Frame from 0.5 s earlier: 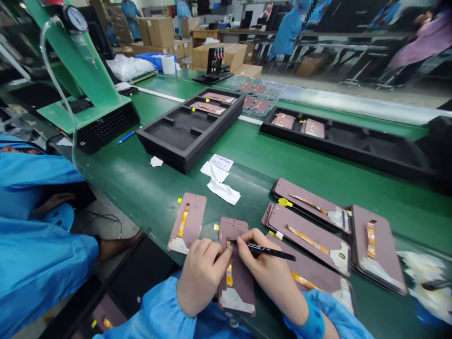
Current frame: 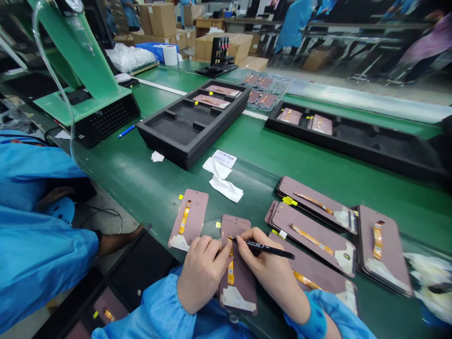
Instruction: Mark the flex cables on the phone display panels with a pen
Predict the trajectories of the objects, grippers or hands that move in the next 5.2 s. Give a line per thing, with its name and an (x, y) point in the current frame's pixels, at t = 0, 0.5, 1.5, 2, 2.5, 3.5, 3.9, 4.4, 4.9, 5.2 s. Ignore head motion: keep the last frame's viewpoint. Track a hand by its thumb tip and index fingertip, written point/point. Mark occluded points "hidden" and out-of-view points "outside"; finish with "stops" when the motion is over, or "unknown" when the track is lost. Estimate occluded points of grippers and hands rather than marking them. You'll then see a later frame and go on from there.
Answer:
black marker pen: (264, 248) (266, 248) (271, 275) (319, 300) (291, 252) (260, 245) (260, 245) (248, 290) (248, 288) (309, 314)
pink display panel with flex cable: (237, 263) (238, 263) (235, 263) (229, 261) (189, 222) stops
pink display panel with flex cable: hidden hidden hidden (252, 295) (252, 295) (235, 258) (235, 259) (235, 255) (238, 247) (201, 225)
left hand: (229, 257)/(232, 242) (229, 257)/(233, 242) (217, 266)/(218, 241) (210, 251)/(197, 218) (181, 222)/(181, 208) (229, 251)/(232, 234) (229, 253)/(232, 236) (225, 254)/(227, 232) (229, 251)/(232, 233) (191, 221)/(184, 205)
right hand: (238, 238)/(241, 247) (240, 238)/(243, 247) (248, 259)/(239, 253) (290, 276)/(280, 261) (257, 238)/(256, 247) (238, 236)/(240, 244) (237, 234)/(239, 242) (252, 272)/(238, 253) (250, 272)/(236, 252) (275, 276)/(265, 258)

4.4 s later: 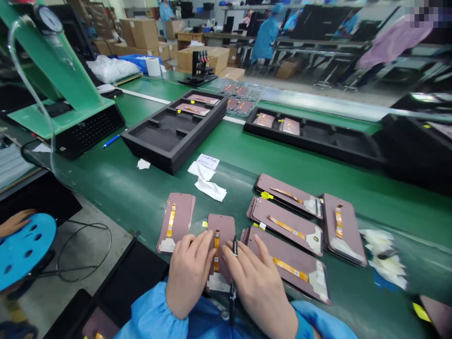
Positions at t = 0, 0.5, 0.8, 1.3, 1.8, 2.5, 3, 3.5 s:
black marker pen: (233, 281) (233, 278) (279, 289) (252, 230) (244, 232) (242, 232) (236, 268) (238, 272)
pink display panel with flex cable: (221, 250) (224, 243) (189, 226) (176, 222) stops
pink display panel with flex cable: hidden hidden (221, 254) (219, 252) (219, 251) (220, 252) (224, 251) (222, 269)
left hand: (212, 251)/(213, 230) (215, 248)/(217, 230) (178, 223)/(172, 208) (209, 244)/(214, 235) (217, 243)/(218, 229) (217, 244)/(218, 229) (212, 258)/(213, 233) (214, 251)/(215, 249)
right hand: (236, 264)/(223, 248) (234, 264)/(221, 247) (252, 262)/(242, 247) (227, 225)/(230, 233) (224, 226)/(226, 233) (222, 227)/(224, 233) (244, 290)/(226, 270) (244, 297)/(226, 277)

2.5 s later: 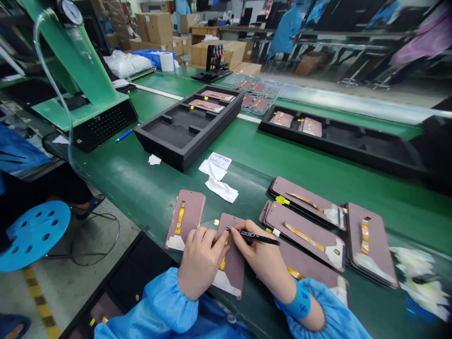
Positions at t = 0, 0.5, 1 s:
black marker pen: (254, 236) (246, 273) (248, 277)
pink display panel with flex cable: (230, 255) (236, 255) (233, 274)
left hand: (226, 246)/(227, 231) (221, 260)/(222, 235) (223, 254)/(224, 252)
right hand: (232, 229)/(234, 236) (255, 297)/(235, 274) (253, 304)/(234, 280)

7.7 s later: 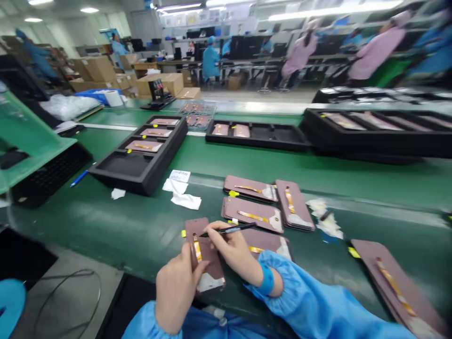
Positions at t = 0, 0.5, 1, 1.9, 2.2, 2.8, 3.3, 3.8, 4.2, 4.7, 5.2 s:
black marker pen: (230, 229) (229, 236) (223, 237) (220, 239) (240, 251) (229, 274) (235, 239) (226, 239) (222, 240) (221, 239) (230, 274)
pink display panel with flex cable: (204, 254) (205, 257) (203, 257) (203, 257) (202, 257) (204, 254) (165, 246) (160, 248) stops
left hand: (202, 261)/(190, 251) (198, 248)/(198, 236) (198, 247)/(197, 235) (198, 247)/(197, 236) (190, 247)/(187, 237) (195, 258)/(192, 237) (154, 245)/(153, 235) (200, 258)/(200, 243) (199, 257)/(199, 242) (199, 258)/(199, 242) (190, 271)/(187, 247)
right hand: (209, 229)/(206, 235) (206, 237)/(207, 240) (203, 238)/(205, 242) (201, 239)/(202, 243) (215, 243)/(211, 239) (205, 262)/(197, 257) (210, 242)/(210, 245) (204, 238)/(207, 242) (202, 240)/(204, 244) (201, 240)/(203, 245) (208, 266)/(205, 262)

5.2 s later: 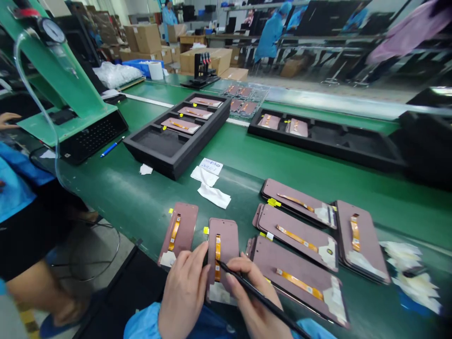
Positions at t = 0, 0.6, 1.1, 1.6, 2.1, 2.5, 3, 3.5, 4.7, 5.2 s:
black marker pen: (260, 298) (278, 291) (280, 273) (264, 250) (246, 242) (245, 242) (264, 258) (234, 289) (262, 238) (247, 242)
pink display panel with flex cable: (222, 259) (225, 269) (179, 236) (178, 234) (178, 234) (178, 234) (178, 234) (178, 234) hidden hidden
pink display panel with flex cable: hidden hidden (221, 262) (222, 261) (222, 260) (222, 261) (222, 260) (222, 254) (175, 233) (175, 233)
left hand: (206, 269)/(208, 244) (211, 272)/(210, 242) (169, 242)/(163, 223) (216, 248)/(218, 236) (216, 248)/(218, 237) (216, 249)/(217, 237) (213, 251)/(215, 238) (206, 276)/(213, 252) (202, 250)/(209, 243) (215, 245)/(217, 235)
right hand: (232, 276)/(228, 270) (256, 274)/(252, 266) (243, 255)/(242, 257) (235, 239)/(236, 248) (223, 236)/(224, 243) (223, 236)/(224, 243) (234, 240)/(232, 242) (237, 287)/(221, 267) (230, 232)/(231, 241) (221, 236)/(224, 244)

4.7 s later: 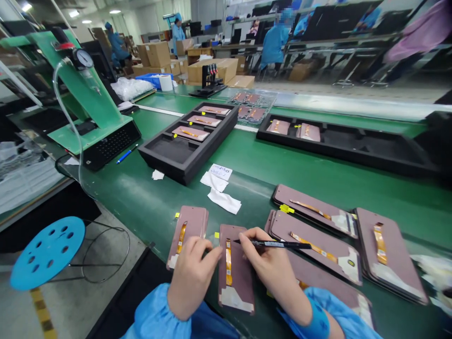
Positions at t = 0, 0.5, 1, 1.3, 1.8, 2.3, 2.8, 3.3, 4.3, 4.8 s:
black marker pen: (275, 244) (259, 248) (257, 248) (265, 254) (250, 284) (224, 287) (203, 290) (204, 294) (239, 265) (228, 286)
pink display panel with flex cable: (235, 267) (235, 268) (235, 268) (234, 267) (237, 260) (191, 231) (187, 242) (188, 243) (202, 231) (166, 145)
left hand: (214, 254)/(220, 247) (226, 250)/(228, 240) stops
right hand: (242, 236)/(243, 246) (233, 241)/(236, 249) (232, 242)/(236, 249) (238, 244)/(239, 248) (250, 301)/(240, 283) (250, 307)/(238, 287) (198, 282)/(196, 256) (195, 284)/(195, 257) (225, 248)/(227, 224) (213, 272)/(211, 249)

